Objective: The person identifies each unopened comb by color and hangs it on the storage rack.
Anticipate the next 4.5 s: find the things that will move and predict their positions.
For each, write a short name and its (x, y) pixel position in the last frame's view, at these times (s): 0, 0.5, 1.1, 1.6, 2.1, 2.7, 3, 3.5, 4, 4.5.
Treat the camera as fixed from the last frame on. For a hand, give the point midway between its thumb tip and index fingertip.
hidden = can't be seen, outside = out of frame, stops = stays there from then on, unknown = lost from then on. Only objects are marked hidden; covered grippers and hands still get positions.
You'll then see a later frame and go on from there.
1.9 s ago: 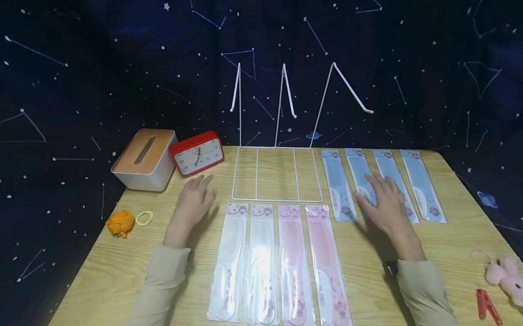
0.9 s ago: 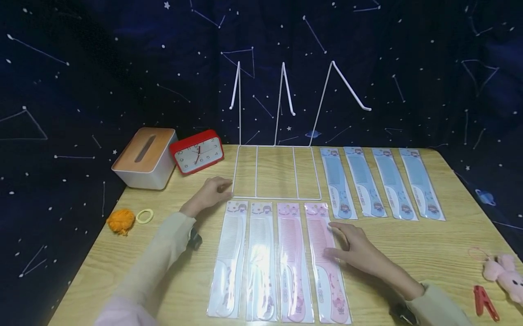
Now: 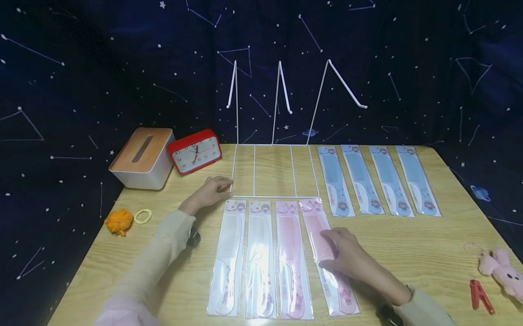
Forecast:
pink comb in clear packet: (328, 256) (341, 252) (300, 187) (266, 161) (252, 146) (244, 125) (242, 119) (236, 116) stops
right hand: (325, 248) (337, 239) (311, 188) (275, 161) (263, 148) (254, 132) (256, 136) (273, 151) (296, 208) (289, 237)

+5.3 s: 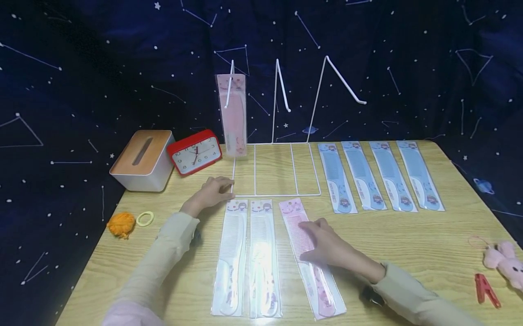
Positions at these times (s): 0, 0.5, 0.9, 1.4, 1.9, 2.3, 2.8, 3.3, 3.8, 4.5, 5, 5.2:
pink comb in clear packet: (311, 258) (310, 237) (287, 183) (254, 164) (245, 146) (240, 132) (237, 122) stops
white comb in clear packet: (264, 257) (264, 257) (264, 257) (264, 257) (264, 257) (264, 257) (264, 257) (264, 257) (264, 257) (269, 257) (296, 257) (296, 258)
right hand: (306, 239) (308, 218) (293, 173) (261, 155) (253, 141) (248, 129) (248, 128) (264, 147) (271, 215) (266, 240) (286, 244) (289, 240)

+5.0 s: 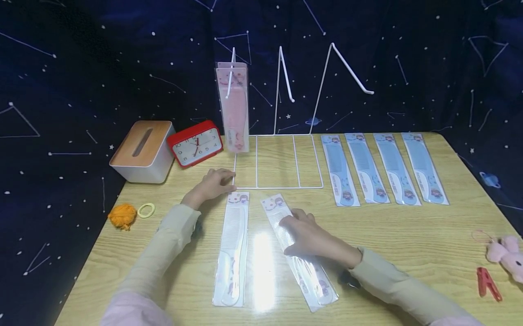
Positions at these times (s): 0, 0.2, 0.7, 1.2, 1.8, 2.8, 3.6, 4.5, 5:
white comb in clear packet: (297, 251) (297, 251) (302, 239) (301, 177) (296, 157) (279, 117) (281, 107) stops
right hand: (288, 238) (291, 234) (296, 220) (306, 173) (301, 153) (286, 118) (290, 132) (248, 219) (239, 225)

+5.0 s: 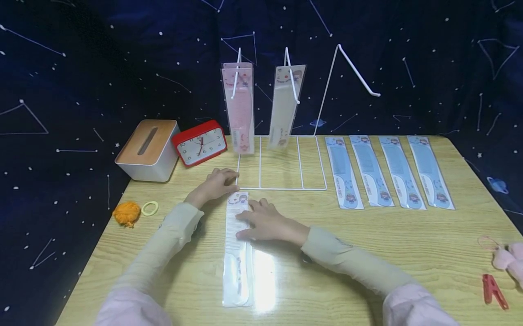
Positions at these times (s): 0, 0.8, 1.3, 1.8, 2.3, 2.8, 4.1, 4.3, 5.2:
white comb in clear packet: (238, 247) (282, 252) (288, 245) (298, 172) (297, 161) (289, 127) (287, 113) stops
right hand: (242, 225) (275, 239) (283, 225) (308, 171) (308, 157) (296, 125) (322, 147) (344, 154) (431, 171)

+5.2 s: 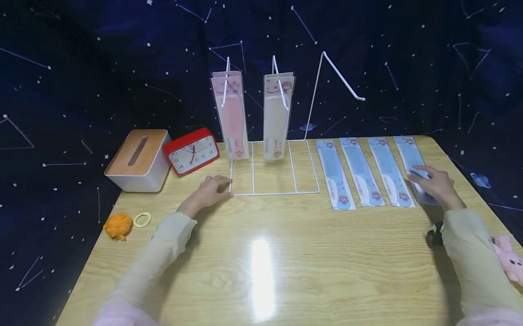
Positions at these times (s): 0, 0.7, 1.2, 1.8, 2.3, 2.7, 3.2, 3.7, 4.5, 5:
blue comb in clear packet: (417, 170) (417, 170) (421, 159) (408, 146) (376, 162) (366, 160) (341, 132) (331, 118) (326, 110) (325, 108)
right hand: (418, 169) (422, 178) (429, 166) (416, 167) (390, 188) (378, 184) (348, 155) (337, 138) (331, 138) (354, 151)

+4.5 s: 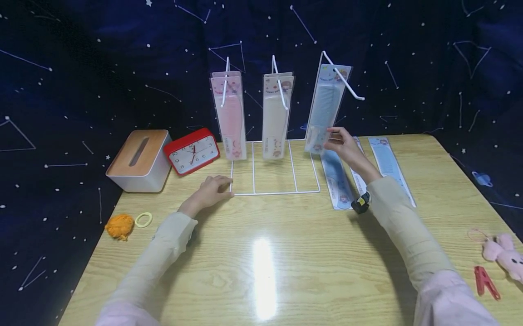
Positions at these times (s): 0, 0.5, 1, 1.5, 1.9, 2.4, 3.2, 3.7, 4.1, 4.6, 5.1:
blue comb in clear packet: (391, 169) (391, 169) (391, 169) (390, 172) (396, 174) (401, 155) (367, 158) (358, 153) (344, 133) (336, 123) (328, 115)
right hand: (331, 138) (354, 150) (394, 163) (396, 176) (399, 177) (404, 161) (372, 178) (362, 172) (348, 149) (342, 142) (353, 156)

